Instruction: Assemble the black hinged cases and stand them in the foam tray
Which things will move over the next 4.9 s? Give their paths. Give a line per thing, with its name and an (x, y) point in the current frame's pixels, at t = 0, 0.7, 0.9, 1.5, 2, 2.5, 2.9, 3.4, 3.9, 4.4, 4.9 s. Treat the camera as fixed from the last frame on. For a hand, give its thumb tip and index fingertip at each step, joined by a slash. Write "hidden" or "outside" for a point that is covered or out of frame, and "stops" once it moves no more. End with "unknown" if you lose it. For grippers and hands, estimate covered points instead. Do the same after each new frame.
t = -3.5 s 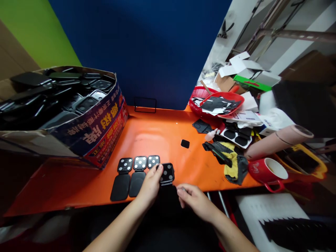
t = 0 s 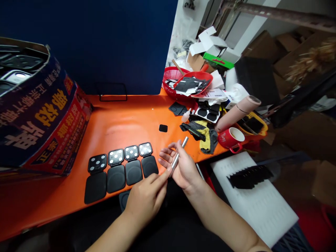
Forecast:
silver metal rod tool: (179, 154) (181, 157) (181, 158) (176, 166) (169, 166) (177, 163) (171, 172) (166, 171) (168, 145) (167, 130) (147, 165)
black hinged case: (138, 201) (160, 207) (156, 211) (159, 215) (156, 214) (124, 216) (125, 221) (135, 182) (124, 173) (131, 178) (143, 171)
left hand: (164, 183)/(171, 169) (167, 180)/(164, 193) (169, 178)/(168, 189) (174, 183)/(171, 194) (165, 183)/(166, 193) (159, 197)/(154, 209) (145, 189)/(141, 205) (111, 167)/(124, 167) (131, 171)/(129, 163) (137, 175)/(136, 165) (146, 181)/(147, 162)
right hand: (180, 139)/(172, 146) (183, 141)/(175, 147) (182, 142)/(175, 147) (176, 149)/(169, 155) (168, 149)/(163, 153) (176, 147)/(172, 153) (163, 162)/(160, 174) (156, 168)/(157, 178) (167, 149)/(160, 145) (164, 132)/(163, 130) (148, 166)/(147, 170)

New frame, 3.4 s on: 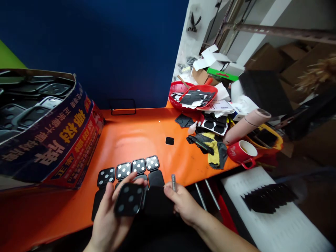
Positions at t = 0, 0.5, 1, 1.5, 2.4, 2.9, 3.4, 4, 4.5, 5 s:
silver metal rod tool: (174, 189) (175, 160) (174, 143) (155, 182) (157, 186) (155, 188) hidden hidden hidden (174, 211)
black hinged case: (144, 200) (133, 189) (140, 194) (151, 187) (153, 187) (152, 190) (149, 187) (147, 193) (153, 195) (156, 199)
left hand: (121, 184)/(133, 183) (139, 187)/(137, 178) (145, 192)/(144, 180) (154, 199)/(154, 177) (154, 197)/(156, 176) (154, 198)/(151, 173) (154, 188)/(157, 179) (151, 190)/(153, 180) (148, 205)/(158, 186) (154, 204)/(161, 187)
right hand: (164, 185)/(165, 196) (174, 164)/(167, 158) (172, 146)/(170, 143) (156, 183)/(155, 186) (151, 188)/(155, 193) (154, 191)/(155, 193) (154, 183)/(153, 192) (154, 189)/(159, 202) (156, 187)/(162, 200) (161, 184)/(161, 194)

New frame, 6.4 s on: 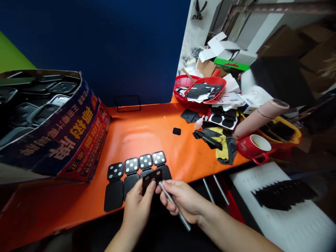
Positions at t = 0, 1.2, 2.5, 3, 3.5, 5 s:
silver metal rod tool: (175, 206) (184, 162) hidden (192, 155) (191, 155) hidden
black hinged case: (152, 186) (178, 165) (175, 164) stops
left hand: (154, 183)/(156, 179) (177, 185)/(178, 169) outside outside (39, 73)/(29, 11) (166, 168)/(168, 163)
right hand: (162, 182)/(159, 193) (179, 165)/(184, 171) unknown

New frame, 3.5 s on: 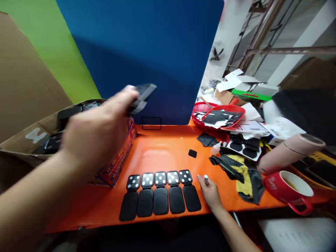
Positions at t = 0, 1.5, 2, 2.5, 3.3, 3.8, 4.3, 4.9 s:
silver metal rod tool: (206, 180) hidden (193, 187) (177, 189) (176, 196) (173, 194) (174, 204) (180, 211)
black hinged case: hidden (179, 188) (181, 205) (168, 194) (169, 201) (167, 198) (170, 202) (171, 206)
left hand: (128, 114)/(132, 90) (181, 187)/(182, 183) (186, 210)/(185, 208) (173, 207)/(174, 190) (165, 213)/(170, 189) (171, 207)/(169, 188) (170, 211)/(169, 187) (168, 216)/(173, 194)

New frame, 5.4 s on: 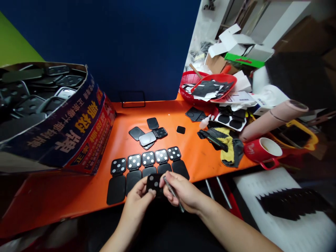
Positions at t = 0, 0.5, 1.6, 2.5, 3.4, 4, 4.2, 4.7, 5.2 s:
silver metal rod tool: (174, 194) (180, 214) (180, 216) hidden (201, 158) (186, 157) (182, 157) (172, 167) (170, 177)
black hinged case: (154, 188) (157, 199) (156, 198) (192, 159) stops
black hinged case: (153, 137) (153, 137) (153, 137) (153, 137) (153, 134) (171, 172) (168, 174) (165, 175) (164, 179)
left hand: (155, 189)/(156, 174) (156, 205)/(163, 189) (155, 206)/(162, 190) (195, 182)/(193, 162) (155, 138)/(154, 127) (173, 173)/(175, 163) (171, 173)/(173, 165) (167, 183)/(166, 162) (161, 188)/(164, 165)
right hand: (164, 173)/(160, 186) (160, 190)/(165, 202) (164, 185)/(164, 196) (194, 156)/(199, 161) (198, 156)/(194, 152) (177, 157)/(175, 156) (175, 157)/(172, 156) (172, 168)/(171, 170) (163, 180)/(167, 180)

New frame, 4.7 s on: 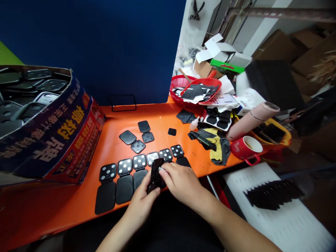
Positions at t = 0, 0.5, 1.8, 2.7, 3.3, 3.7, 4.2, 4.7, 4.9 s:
silver metal rod tool: (162, 170) (160, 181) (162, 177) (167, 194) (177, 212) (173, 209) (179, 219) (182, 188) (193, 187)
black hinged case: (155, 178) (155, 183) (157, 191) (151, 193) (156, 204) (151, 196) (155, 208) (159, 188) (171, 182)
left hand: (158, 187)/(157, 166) (153, 192)/(154, 169) (162, 202)/(155, 175) (155, 190)/(156, 180) (151, 213)/(161, 194) (155, 191)/(154, 185) (157, 209)/(163, 199) (161, 187)/(160, 181) (171, 174)/(170, 168)
right hand: (162, 172)/(162, 174) (153, 184)/(158, 184) (162, 176)/(162, 186) (158, 178)/(155, 189) (162, 193)/(163, 201) (166, 184)/(161, 198) (166, 195)/(166, 201) (173, 193)/(173, 194) (184, 186)/(185, 187)

